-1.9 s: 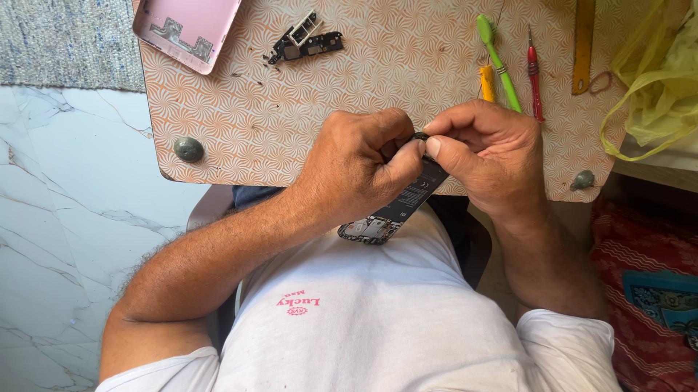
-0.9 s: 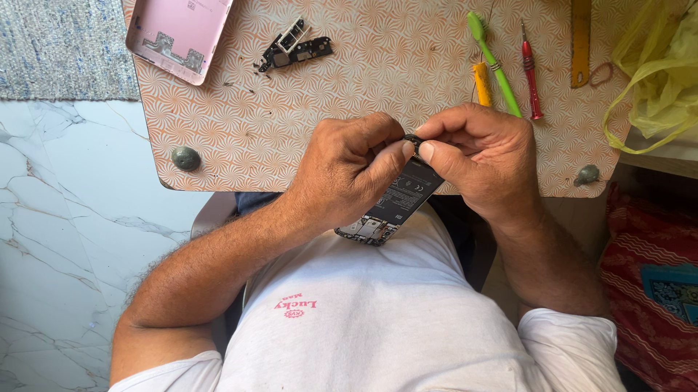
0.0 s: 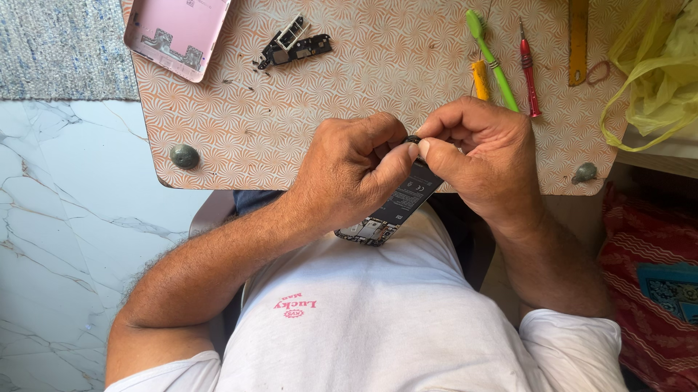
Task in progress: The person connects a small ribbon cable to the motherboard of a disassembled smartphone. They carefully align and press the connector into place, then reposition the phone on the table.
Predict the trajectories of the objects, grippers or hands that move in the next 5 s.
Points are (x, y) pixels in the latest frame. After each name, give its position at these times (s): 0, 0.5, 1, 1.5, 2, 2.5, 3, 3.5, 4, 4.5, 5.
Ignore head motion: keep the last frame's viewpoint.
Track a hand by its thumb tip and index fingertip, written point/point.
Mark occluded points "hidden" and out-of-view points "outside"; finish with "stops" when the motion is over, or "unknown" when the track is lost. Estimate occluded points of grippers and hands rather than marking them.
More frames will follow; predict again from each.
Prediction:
disassembled smartphone with exposed black battery: (396, 195) (447, 171) (453, 154) (471, 152) (481, 150) (487, 156) (488, 154) (488, 161) (488, 164) (482, 167) (478, 167)
left hand: (412, 148)/(402, 160) (453, 111)/(452, 112) (460, 85)/(461, 90) (488, 92)/(486, 94) (512, 87)/(499, 99) (506, 91)/(513, 96) (508, 93)/(507, 98) (505, 105)/(503, 104) (516, 104)/(506, 109) (513, 108)/(503, 116) (516, 116)/(500, 117)
right hand: (427, 143)/(422, 133) (477, 106)/(476, 93) (485, 88)/(480, 69) (504, 100)/(499, 75) (518, 95)/(518, 72) (523, 101)/(524, 81) (526, 103)/(528, 80) (524, 108)/(527, 83) (525, 108)/(527, 89) (526, 119)/(526, 90) (515, 121)/(514, 98)

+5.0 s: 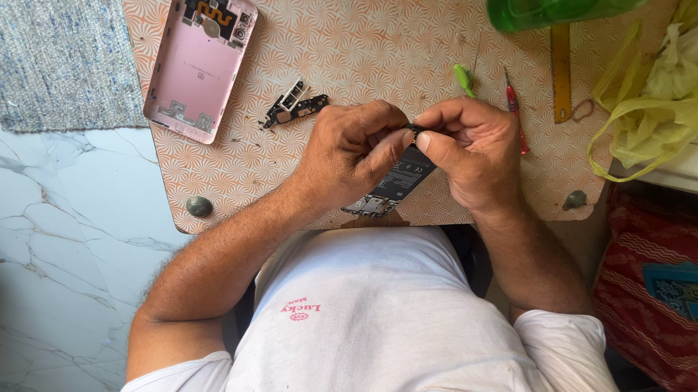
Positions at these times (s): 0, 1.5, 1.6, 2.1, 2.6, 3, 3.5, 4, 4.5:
left hand: (414, 137)/(406, 137) (401, 140)/(400, 142) (401, 138)/(400, 140) (406, 136)/(405, 140) (411, 137)/(410, 139) (410, 133)/(410, 136) (415, 130)/(410, 131) (415, 132)/(409, 128) (416, 136)/(411, 124)
right hand: (424, 137)/(421, 121) (422, 144)/(419, 123) (421, 144)/(418, 121) (426, 137)/(421, 120) (431, 132)/(427, 117) (430, 129)/(425, 116) (425, 136)/(423, 112) (426, 136)/(431, 110) (426, 139)/(432, 123)

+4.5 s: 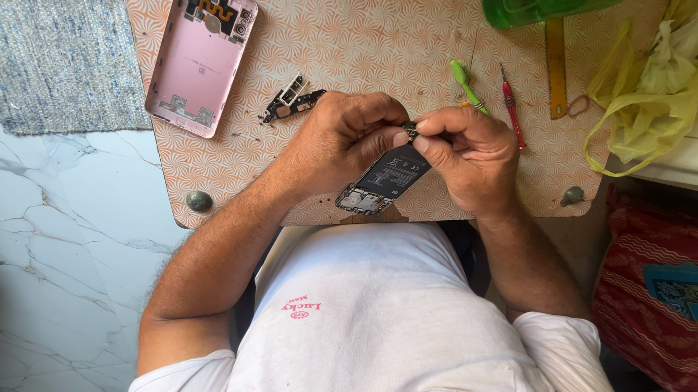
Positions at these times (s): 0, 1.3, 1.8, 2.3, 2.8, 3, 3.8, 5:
right hand: (420, 143)/(425, 127) (428, 133)/(429, 117) stops

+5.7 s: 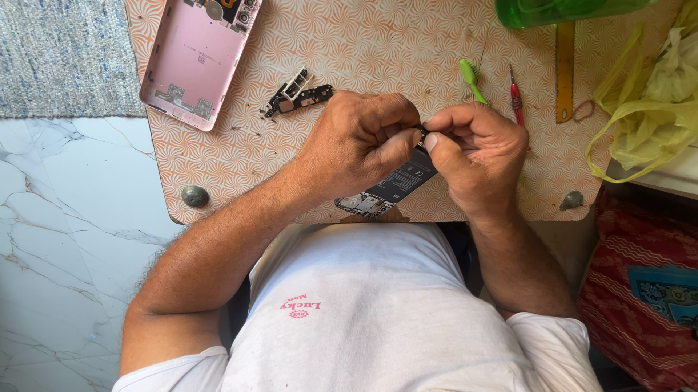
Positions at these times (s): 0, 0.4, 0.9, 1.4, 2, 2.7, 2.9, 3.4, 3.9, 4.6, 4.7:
right hand: (434, 135)/(433, 122) (435, 137)/(436, 120) (438, 135)/(436, 120) (440, 140)/(442, 128) (435, 147)/(440, 134) stops

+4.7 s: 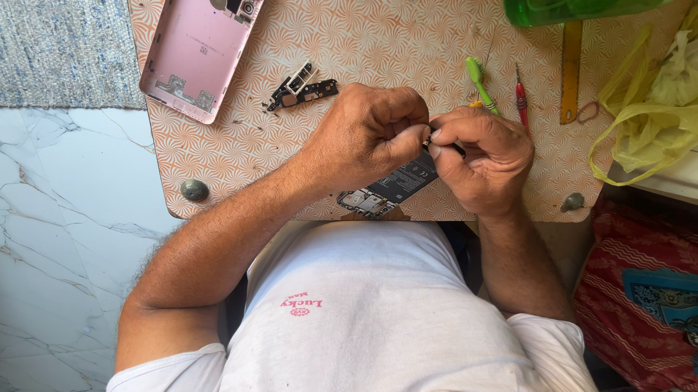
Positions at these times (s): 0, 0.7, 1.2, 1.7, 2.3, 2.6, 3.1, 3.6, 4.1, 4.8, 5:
left hand: (420, 130)/(421, 126) (418, 134)/(420, 128) (420, 135)/(424, 129) (420, 135)/(424, 130) (413, 141)/(422, 131) (412, 146)/(420, 134) (419, 143)/(426, 131) (421, 142)/(421, 136) (421, 144)/(423, 139) (424, 145)/(425, 138) (427, 150)/(425, 140)
right hand: (439, 143)/(439, 135) (440, 141)/(450, 120) (442, 135)/(450, 117) (442, 135)/(451, 117) (442, 134)/(451, 118) (443, 135)/(452, 119) (442, 135)/(454, 121) (443, 137)/(453, 123) (444, 139)/(454, 125) stops

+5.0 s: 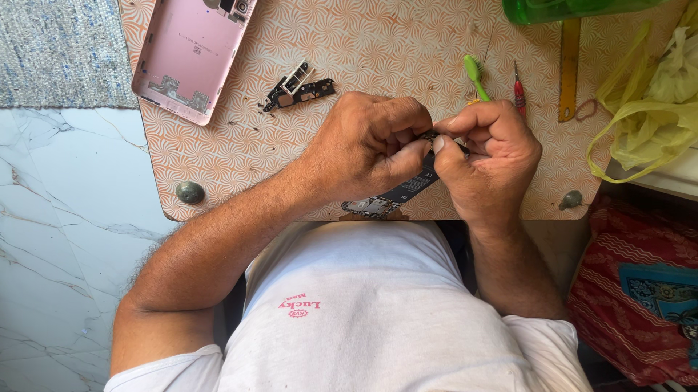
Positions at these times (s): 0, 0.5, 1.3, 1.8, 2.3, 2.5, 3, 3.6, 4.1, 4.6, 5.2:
disassembled smartphone with exposed black battery: (410, 180) (409, 180) (402, 175) (395, 174) (394, 173) (394, 173) (392, 173) (390, 173) (390, 174) (387, 175) (383, 176)
left hand: (426, 148)/(424, 138) (421, 149)/(422, 143) (424, 146)/(421, 135) (419, 148)/(414, 141) (418, 146)/(408, 144) (418, 144)/(410, 140) (422, 144)/(414, 139) (407, 139)/(410, 139) (415, 141)/(410, 144) (409, 143)/(404, 147) (411, 150)/(402, 145)
right hand: (442, 137)/(454, 127) (445, 143)/(454, 128) (435, 145)/(447, 129) (435, 148)/(445, 134) (430, 147)/(440, 134) (429, 147)/(438, 137) (427, 151)/(434, 140) (429, 150)/(434, 140) (429, 148)/(441, 130) (425, 151)/(444, 128) (421, 151)/(440, 129)

